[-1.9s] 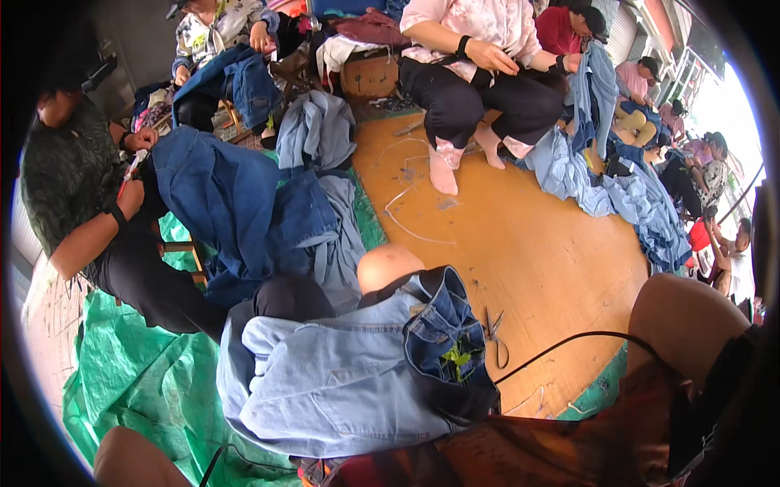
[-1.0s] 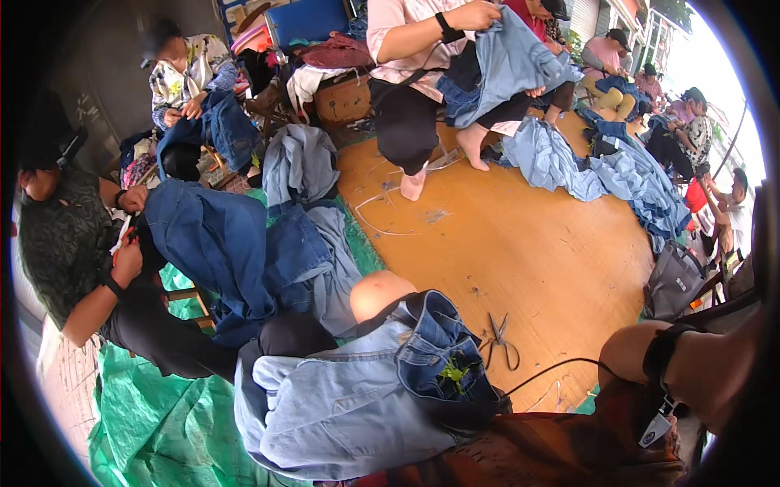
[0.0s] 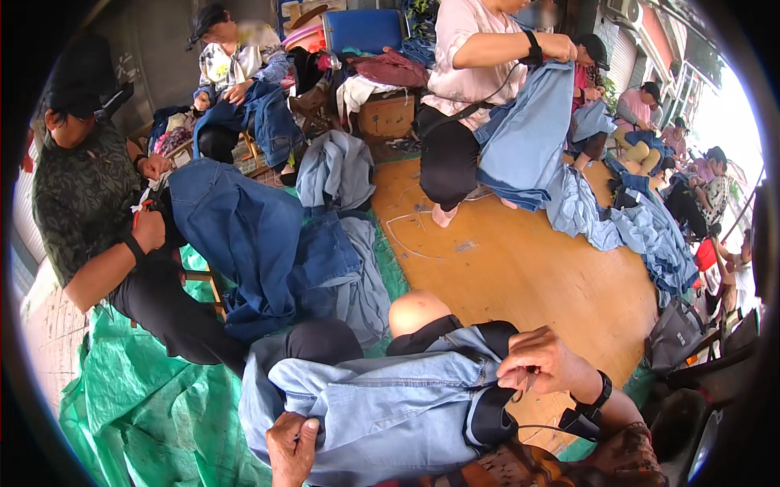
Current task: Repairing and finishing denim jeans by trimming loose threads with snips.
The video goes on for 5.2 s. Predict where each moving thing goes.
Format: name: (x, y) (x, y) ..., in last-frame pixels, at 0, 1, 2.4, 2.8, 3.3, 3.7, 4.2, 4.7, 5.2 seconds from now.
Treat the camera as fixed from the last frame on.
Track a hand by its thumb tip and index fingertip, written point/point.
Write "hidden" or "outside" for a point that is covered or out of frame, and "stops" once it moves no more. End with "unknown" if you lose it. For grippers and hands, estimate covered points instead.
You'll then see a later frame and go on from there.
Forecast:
small red thread snips: (524, 380) (509, 362) (491, 353) (489, 355) (406, 399) (398, 393) (402, 392) (400, 395) (438, 355)
left hand: (318, 419)/(310, 426) (356, 432)/(324, 414) (348, 411)/(331, 403) (351, 411)/(338, 400) (383, 427)/(362, 392) (378, 413)/(370, 396) (382, 415)/(377, 403) (385, 416)/(379, 403) (382, 421)/(373, 407)
right hand: (504, 379)/(509, 374) (504, 358)/(498, 353) (499, 356)/(492, 348) (494, 363)/(486, 344) (421, 408)/(405, 391) (411, 403)/(398, 384) (407, 403)/(403, 389) (402, 407)/(397, 391) (435, 372)/(424, 352)

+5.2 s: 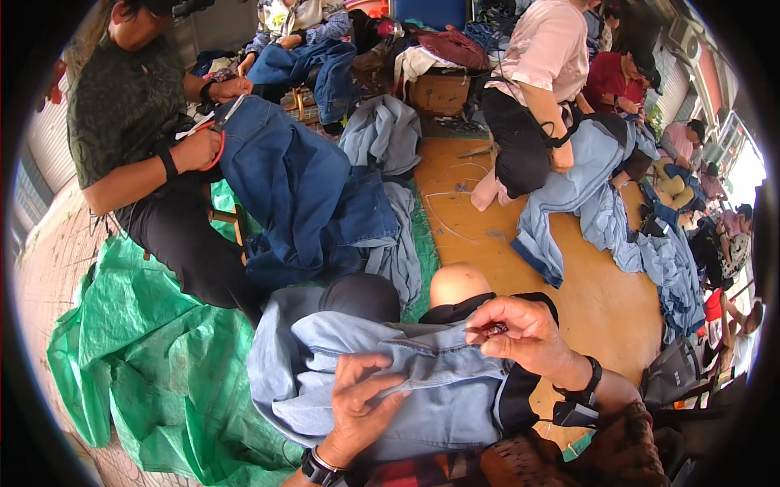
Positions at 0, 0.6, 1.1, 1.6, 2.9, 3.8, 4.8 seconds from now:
light blue inside-out jeans: (396, 371) (417, 375) (455, 372) (460, 347) (434, 343) (434, 351) (428, 341)
small red thread snips: (487, 330) (540, 407) (604, 344) (593, 307) (638, 315) (531, 419) (519, 371)
left hand: (407, 394)/(403, 378) (384, 386)/(377, 370) (369, 339)/(354, 334) (358, 301)/(350, 308) (441, 386)/(473, 393) (460, 386)/(473, 381) (456, 373)/(479, 374)
right hand: (482, 348)/(474, 325) (525, 410)/(521, 391) (579, 350)/(584, 340) (567, 308)/(568, 300) (594, 315)/(606, 297) (518, 397)/(520, 391) (527, 368)/(519, 354)

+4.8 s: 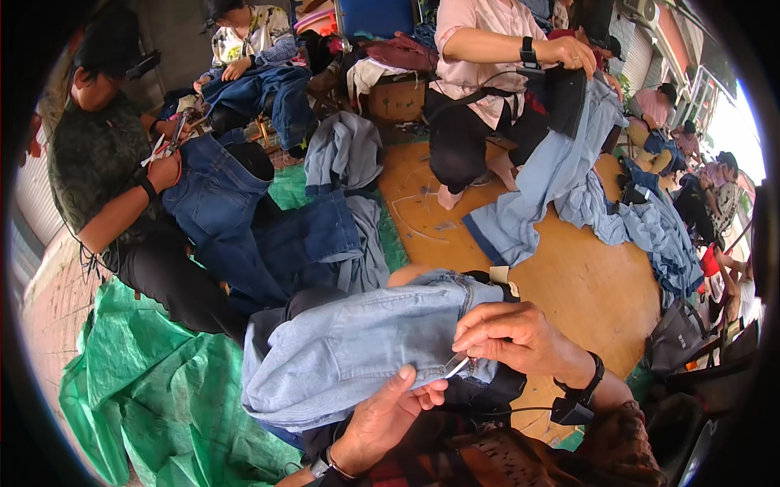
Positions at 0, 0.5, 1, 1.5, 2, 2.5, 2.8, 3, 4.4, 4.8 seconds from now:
light blue inside-out jeans: (372, 341) (369, 341) (370, 340) (369, 340) (368, 341) (367, 345) (369, 341) (367, 346) (366, 326) (272, 209)
small red thread snips: (462, 363) (467, 371) (454, 364) (451, 364) (450, 365) (465, 329) (472, 313) (469, 305) (499, 187) (536, 32)
left hand: (400, 369)/(431, 369) (400, 367)/(434, 368) (403, 365)/(435, 364) (406, 367)/(435, 362) (405, 367)/(434, 363) (409, 371)/(428, 357) (412, 372)/(430, 360) (410, 386)/(430, 375) (253, 366)/(253, 356) (99, 287)/(95, 274)
right hand: (470, 359)/(460, 346) (472, 381)/(473, 353) (463, 373)/(463, 355) (461, 372)/(463, 358) (461, 373)/(463, 358) (476, 342)/(483, 320) (481, 328)/(490, 305) (474, 318)/(483, 294) (479, 193)/(487, 178) (502, 42)/(510, 23)

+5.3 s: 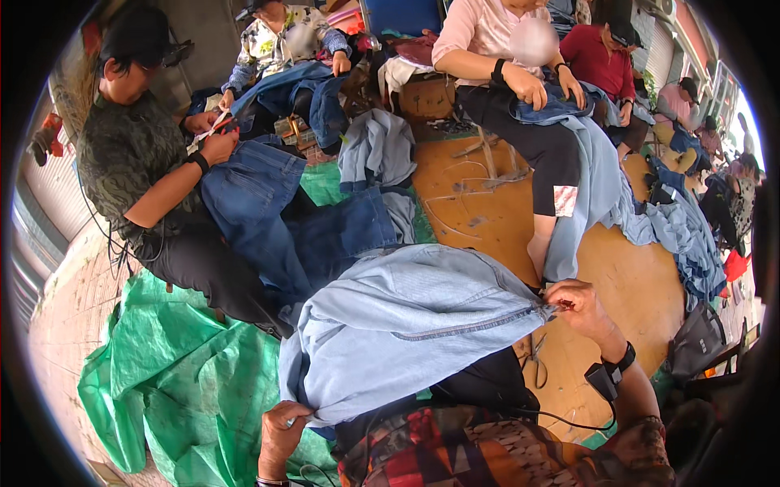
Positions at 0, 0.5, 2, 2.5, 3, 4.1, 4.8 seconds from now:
light blue inside-out jeans: (408, 326) (411, 336) (449, 316) (438, 310) (442, 314) (364, 326) (396, 339)
small red thread snips: (561, 306) (567, 335) (577, 212) (551, 222) (558, 214) (492, 272) (476, 234)
left hand: (303, 417)/(307, 411) (311, 455)/(312, 448) (361, 281)/(363, 270) (310, 299)/(323, 290) (324, 296)/(337, 290) (266, 237)/(263, 246) (337, 436)/(338, 432)
right hand: (556, 308)/(555, 303) (566, 340)/(564, 336) (564, 219)/(558, 224) (539, 230)/(532, 234) (548, 218)/(537, 223) (473, 290)/(467, 274) (468, 242)/(473, 244)

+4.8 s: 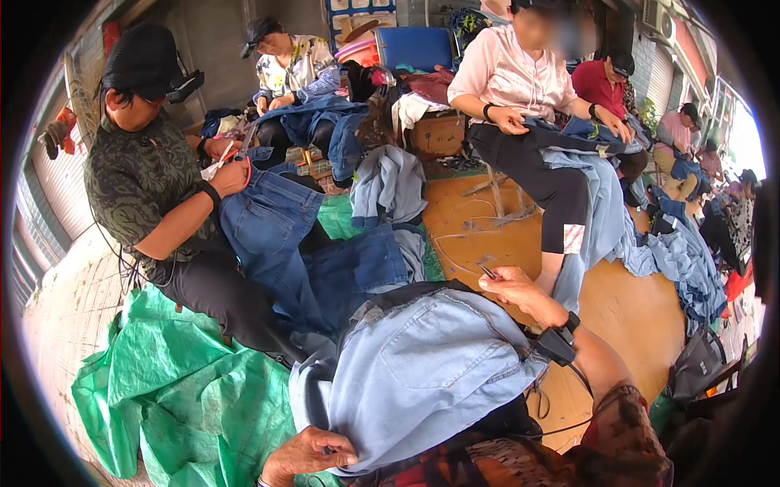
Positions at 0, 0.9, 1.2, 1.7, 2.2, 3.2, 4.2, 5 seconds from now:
light blue inside-out jeans: (414, 371) (436, 365) (435, 362) (438, 356) (435, 365) (435, 368) (411, 376) (409, 375)
small red thread snips: (490, 274) (510, 297) (507, 299) (511, 297) (536, 280) (457, 382) (439, 384) (420, 390)
left hand: (355, 460)/(355, 457) (391, 431)/(399, 408) (394, 431)/(402, 413) (392, 425)/(399, 418) (411, 472)/(416, 459) (396, 403)/(391, 402) (400, 397)/(396, 375) (403, 399)/(397, 376)
right hand: (482, 282)/(486, 284) (501, 302)/(507, 313) (500, 305)/(504, 312) (499, 304)/(502, 309) (518, 296)/(517, 287) (447, 391)/(445, 378) (440, 396)/(437, 376) (425, 396)/(425, 384)

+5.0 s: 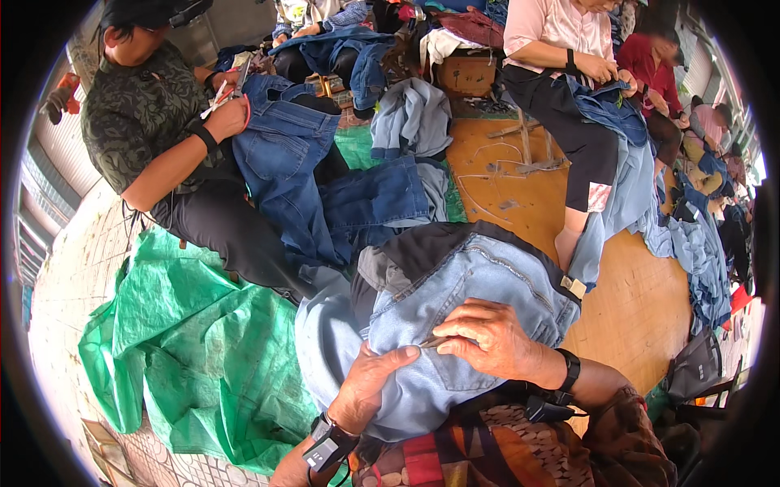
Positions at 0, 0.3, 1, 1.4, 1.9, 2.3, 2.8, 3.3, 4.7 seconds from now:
light blue inside-out jeans: (424, 323) (422, 322) (423, 325) (432, 332) (429, 328) (433, 329) stops
small red thread snips: (436, 342) (461, 322) (476, 323) (448, 308) (461, 308) (463, 308) (456, 301) (447, 303) (462, 294)
left hand: (416, 351)/(410, 323) (416, 349)/(411, 321) (396, 312)/(387, 277) (420, 330)/(410, 294) (418, 331)/(404, 293) (422, 332)/(411, 298) (421, 334)/(411, 295) (425, 332)/(416, 297) (427, 341)/(417, 302)
right hand: (442, 350)/(443, 335) (443, 342)/(444, 329) (451, 353)/(450, 322) (430, 314)/(439, 305) (456, 318)/(457, 298) (458, 322)/(460, 307) (460, 313)/(458, 297) (455, 315)/(448, 295) (447, 305)/(455, 296)

